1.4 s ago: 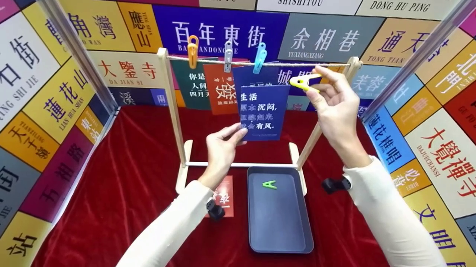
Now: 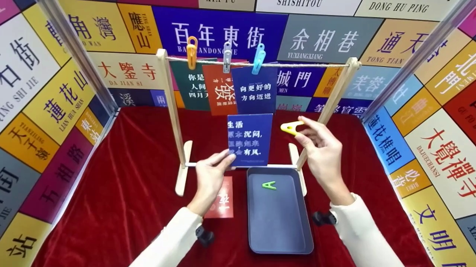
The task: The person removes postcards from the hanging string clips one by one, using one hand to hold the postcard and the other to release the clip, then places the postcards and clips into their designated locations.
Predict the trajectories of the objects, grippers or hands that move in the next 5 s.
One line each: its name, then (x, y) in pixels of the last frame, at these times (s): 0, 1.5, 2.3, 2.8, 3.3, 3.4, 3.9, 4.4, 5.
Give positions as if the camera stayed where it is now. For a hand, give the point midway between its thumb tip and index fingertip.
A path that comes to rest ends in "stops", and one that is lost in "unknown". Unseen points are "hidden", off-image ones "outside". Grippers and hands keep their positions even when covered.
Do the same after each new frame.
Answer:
blue postcard with four text lines (生活): (249, 140) (237, 157) (228, 168) (227, 175) (222, 183) (222, 184) (220, 189) (217, 196) (218, 198)
yellow clip: (292, 128) (280, 159) (277, 172) (275, 177) (272, 182) (271, 183) (271, 186) (270, 189) (268, 192)
left hand: (237, 148) (227, 167) (220, 176) (219, 183) (215, 191) (215, 191) (213, 195) (211, 201) (211, 201)
right hand: (302, 123) (290, 156) (286, 167) (284, 172) (281, 178) (281, 179) (280, 182) (279, 186) (277, 189)

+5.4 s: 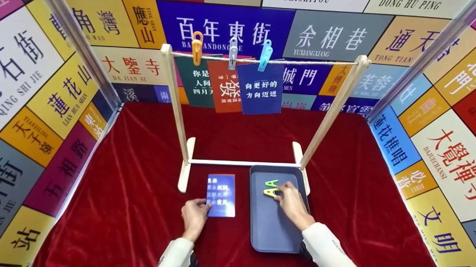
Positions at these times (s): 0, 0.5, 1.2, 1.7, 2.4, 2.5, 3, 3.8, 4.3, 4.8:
left hand: (214, 199) (214, 199) (214, 199) (214, 195) (218, 187) (219, 187) (226, 182) (231, 170) (234, 161) (241, 153)
right hand: (281, 189) (280, 189) (281, 187) (282, 185) (282, 184) (282, 183) (283, 175) (283, 165) (280, 156) (279, 150)

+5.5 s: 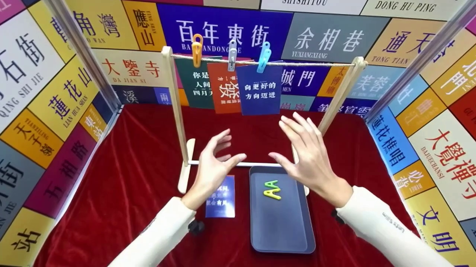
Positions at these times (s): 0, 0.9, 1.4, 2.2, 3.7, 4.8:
left hand: (242, 139) (241, 124) (242, 119) (243, 108) (247, 96) (250, 98)
right hand: (279, 135) (281, 111) (281, 101) (279, 79) (265, 47) (261, 46)

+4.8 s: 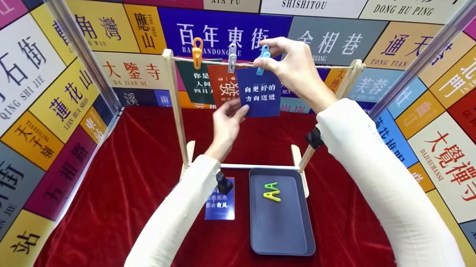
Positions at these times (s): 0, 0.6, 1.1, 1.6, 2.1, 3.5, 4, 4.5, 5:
blue postcard with two text lines (向更好的方向迈进): (260, 92) (260, 94) (260, 94) (260, 96) (260, 99) (251, 101) (252, 104) (250, 108) (249, 113)
light blue clip: (263, 59) (264, 60) (265, 61) (268, 55) (272, 49) (285, 58) (287, 68) (288, 76) (288, 88)
left hand: (250, 100) (251, 101) (250, 101) (249, 103) (248, 105) (239, 109) (240, 112) (238, 116) (236, 122)
right hand: (261, 49) (263, 53) (263, 53) (268, 44) (273, 39) (292, 50) (298, 58) (299, 67) (298, 80)

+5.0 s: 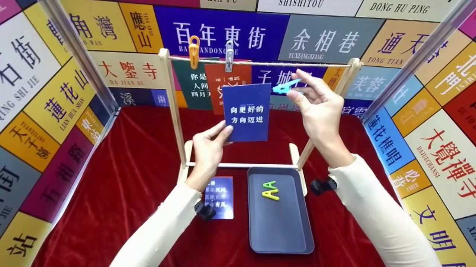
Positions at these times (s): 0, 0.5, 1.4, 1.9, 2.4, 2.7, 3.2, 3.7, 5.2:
blue postcard with two text lines (向更好的方向迈进): (247, 113) (243, 120) (240, 131) (239, 142) (237, 149) (236, 152) (239, 159) (237, 166) (226, 185)
light blue clip: (286, 88) (283, 97) (278, 118) (279, 128) (276, 137) (276, 144) (274, 157) (269, 169) (270, 188)
left hand: (234, 121) (231, 128) (228, 139) (227, 150) (226, 156) (225, 160) (228, 166) (228, 173) (219, 191)
right hand: (296, 79) (294, 89) (289, 110) (288, 121) (285, 132) (286, 139) (283, 152) (279, 162) (279, 185)

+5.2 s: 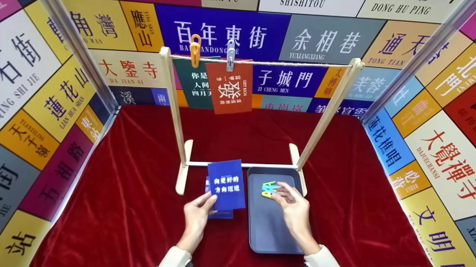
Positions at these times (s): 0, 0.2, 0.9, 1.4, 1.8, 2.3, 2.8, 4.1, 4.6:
blue postcard with two text lines (向更好的方向迈进): (226, 185) (226, 189) (219, 196) (219, 198) stops
light blue clip: (270, 188) (269, 190) (270, 199) (271, 202) stops
left hand: (219, 191) (218, 193) (213, 199) (212, 201) (212, 202) (211, 202) (211, 202) (212, 203) (211, 199)
right hand: (279, 185) (278, 188) (278, 196) (280, 198) (279, 200) (279, 200) (280, 199) (278, 198) (278, 195)

